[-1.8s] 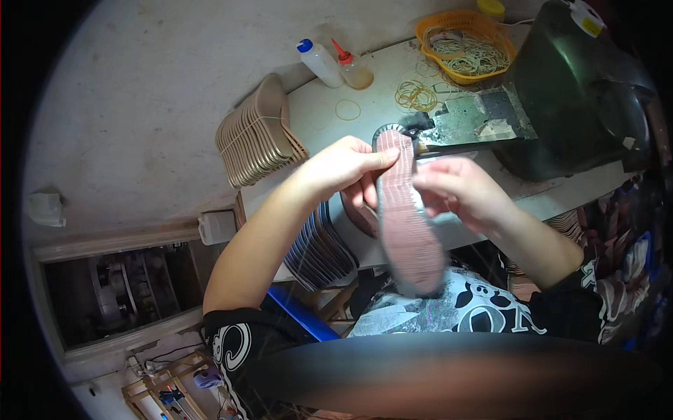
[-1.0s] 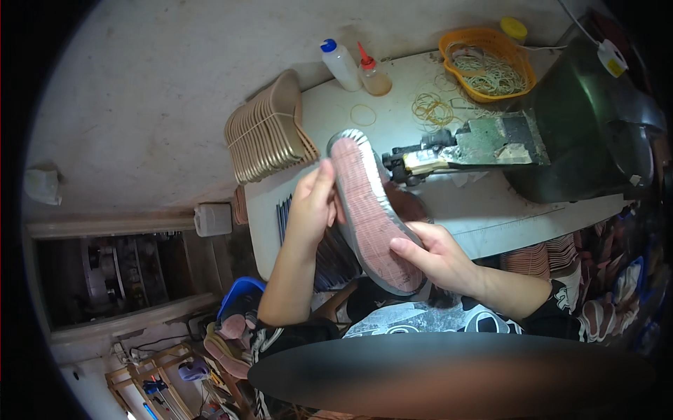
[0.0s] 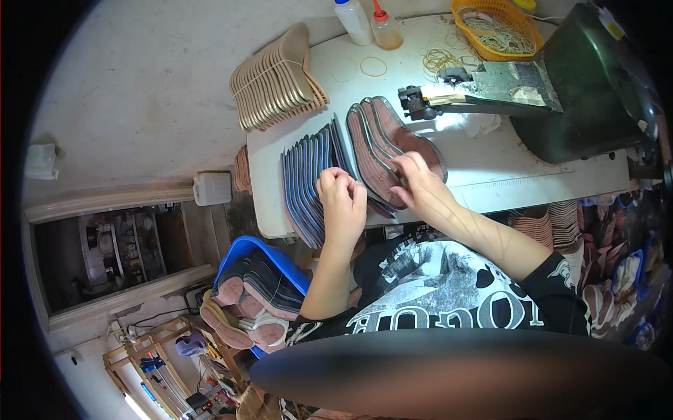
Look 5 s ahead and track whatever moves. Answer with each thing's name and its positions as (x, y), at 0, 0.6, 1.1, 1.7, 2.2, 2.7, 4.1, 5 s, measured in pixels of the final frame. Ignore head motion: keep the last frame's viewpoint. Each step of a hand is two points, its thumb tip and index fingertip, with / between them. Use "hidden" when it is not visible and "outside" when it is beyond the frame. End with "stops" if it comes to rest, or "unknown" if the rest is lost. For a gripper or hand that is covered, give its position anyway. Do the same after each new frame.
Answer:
pink insole with dark trim: (346, 163) (358, 175) (372, 180) (413, 143) (420, 119) (426, 109) (382, 113) (432, 143)
left hand: (358, 187)/(352, 191) (357, 185)/(344, 165) (328, 153)/(351, 138) (422, 132)/(411, 117) (420, 67)/(411, 70) (424, 53)/(411, 70) (401, 96)/(382, 98) (425, 111)/(401, 126)
right hand: (394, 193)/(397, 171) (382, 200)/(389, 205) (431, 219)/(417, 203) (435, 170)/(444, 179) (443, 159)/(433, 153) (446, 152)/(429, 160) (443, 95)/(419, 110) (438, 129)/(431, 138)

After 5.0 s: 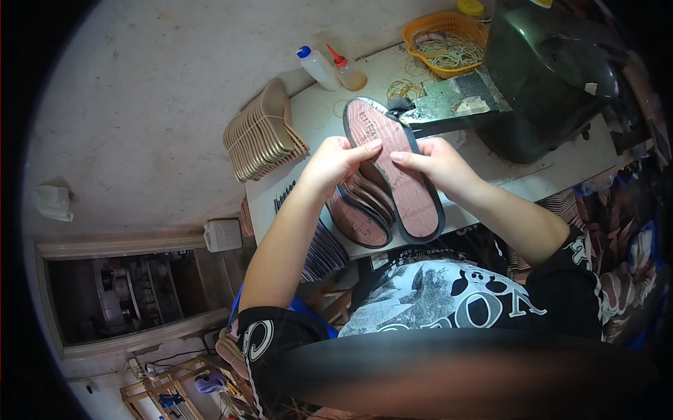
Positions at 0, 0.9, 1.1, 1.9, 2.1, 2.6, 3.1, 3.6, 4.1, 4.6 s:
pink insole with dark trim: (397, 170) (385, 126) (381, 121) (353, 140) (346, 172) (350, 178) (410, 164) (362, 178) (357, 183) (360, 178)
pink insole with dark trim: (354, 218) (354, 218) (354, 218) (354, 218) (354, 218) (354, 218) (354, 218) (354, 218) (354, 218) (335, 210)
left hand: (380, 144)/(364, 161) (367, 92)/(349, 99) (381, 107)/(386, 86) (372, 127)/(360, 130) (378, 133)/(365, 141) (371, 124)/(367, 138) (381, 115)/(364, 141) (315, 136)/(329, 153) (360, 227)/(340, 219) (346, 211)/(323, 211)
right hand: (395, 157)/(393, 166) (388, 149)/(379, 156) (384, 139)/(376, 143) (388, 122)/(376, 137) (391, 120)/(379, 135) (384, 120)/(375, 135) (439, 175)/(428, 179) (379, 188)/(372, 186) (383, 222)/(369, 201) (386, 222)/(376, 192)

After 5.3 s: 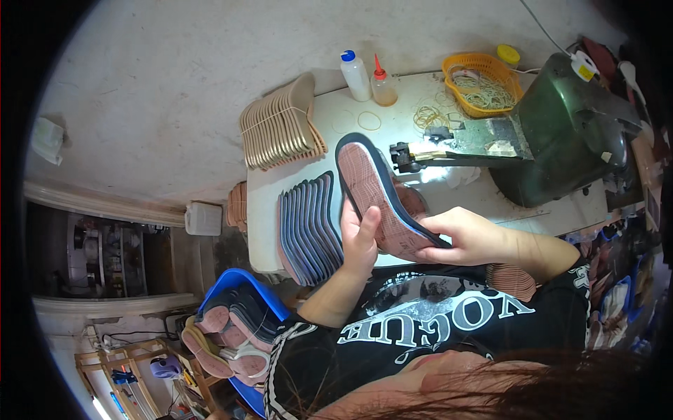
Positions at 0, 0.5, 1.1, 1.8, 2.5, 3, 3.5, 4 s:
pink insole with dark trim: (381, 205) (398, 186) (395, 156) (417, 153) (397, 140) (384, 140) (397, 182) (418, 179)
left hand: (371, 210)/(371, 185) (408, 194)/(401, 174) (394, 121)/(387, 114) (418, 114)/(389, 111) (408, 144)/(401, 130) (399, 146)/(381, 138) (416, 157)/(390, 181) (415, 156)/(401, 174)
right hand: (424, 252)/(415, 237) (417, 212)/(423, 222) (425, 214)/(413, 213) (432, 190)/(417, 194) (423, 159)/(405, 162) (427, 148)/(401, 165) (417, 176)/(405, 189) (431, 158)/(417, 171)

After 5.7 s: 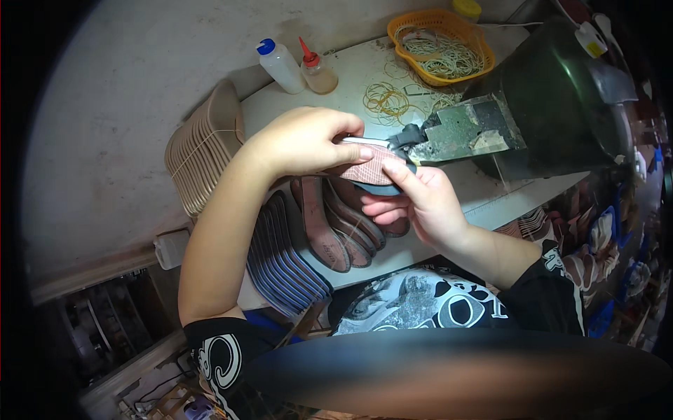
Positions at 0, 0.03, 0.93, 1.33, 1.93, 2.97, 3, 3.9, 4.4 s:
pink insole with dark trim: (352, 166) (352, 166) (407, 199) (369, 175) (324, 194) (331, 207) stops
pink insole with dark trim: hidden hidden hidden hidden (293, 229) (359, 254) (363, 254) (351, 182) (381, 162)
left hand: (367, 158)/(349, 145) (367, 158)/(348, 148) (385, 148)/(359, 190) (334, 116)/(329, 151) (317, 255)/(308, 264) (362, 275)/(335, 236) (367, 269)/(346, 238) (358, 154)/(324, 138) (377, 113)/(343, 113)
right hand: (393, 160)/(369, 180) (394, 159)/(369, 178) (442, 222)/(431, 231) (398, 186)/(377, 194) (364, 263)/(354, 241) (392, 290)/(374, 275) (398, 294)/(378, 276) (402, 238)/(393, 235) (414, 231)/(399, 230)

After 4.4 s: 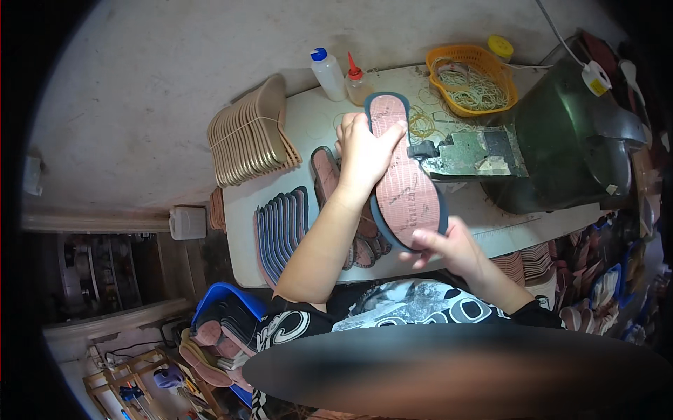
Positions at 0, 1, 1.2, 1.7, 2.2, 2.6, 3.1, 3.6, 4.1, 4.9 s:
pink insole with dark trim: (401, 173) (372, 161) (363, 162) (366, 211) (398, 206) (403, 190) (395, 157) (384, 161) (354, 179) (414, 208)
left hand: (403, 128)/(375, 125) (387, 158)/(370, 139) (384, 156)/(358, 141) (384, 171)/(364, 188) (396, 180)/(377, 195) (390, 156)/(368, 175) (395, 142)/(408, 100) (391, 163)/(376, 144) (391, 169)/(376, 172) (403, 160)/(373, 193)
right hand: (417, 236)/(404, 235) (407, 169)/(383, 184) (406, 167)/(382, 180) (410, 180)/(399, 190) (406, 190)/(395, 193) (413, 250)/(403, 249) (402, 185)/(392, 190) (407, 175)/(388, 186) (414, 166)/(392, 178) (432, 243)/(422, 242)

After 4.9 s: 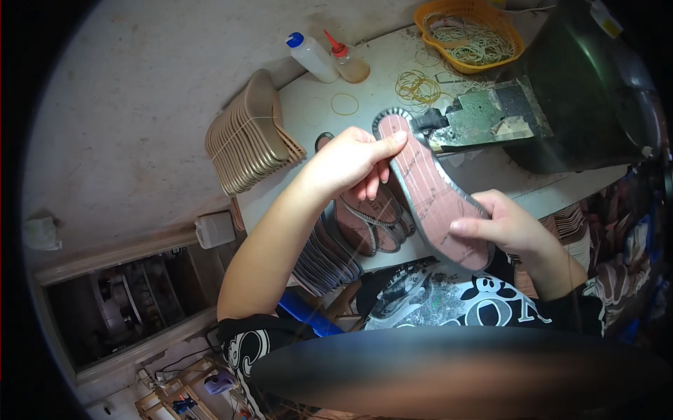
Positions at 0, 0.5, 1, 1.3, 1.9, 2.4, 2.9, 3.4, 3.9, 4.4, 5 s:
pink insole with dark trim: (427, 191) (380, 190) (352, 208) (364, 231) (355, 188) (327, 176) (327, 176) (327, 176) (327, 176) (327, 176) hidden
pink insole with dark trim: hidden hidden (306, 234) (306, 234) (306, 234) (313, 254) (301, 255) (361, 238) (368, 181) (406, 159) (380, 148)
left hand: (407, 137)/(381, 179) (347, 120)/(362, 154) (344, 213)/(352, 184) (338, 202)/(370, 209) (353, 247)/(339, 244) (342, 249)/(337, 255) (333, 245)/(289, 237) (392, 224)/(379, 195) (377, 134)/(360, 116) (402, 102)/(388, 103) (398, 145)/(395, 113)
right hand: (453, 228)/(442, 226) (389, 239)/(383, 225) (375, 249)/(384, 231) (375, 302)/(372, 248) (389, 254)/(364, 236) (371, 255)/(353, 242) (369, 267)/(357, 252) (405, 250)/(403, 251) (413, 226)/(405, 216) (436, 209)/(425, 204) (408, 171)/(395, 183)

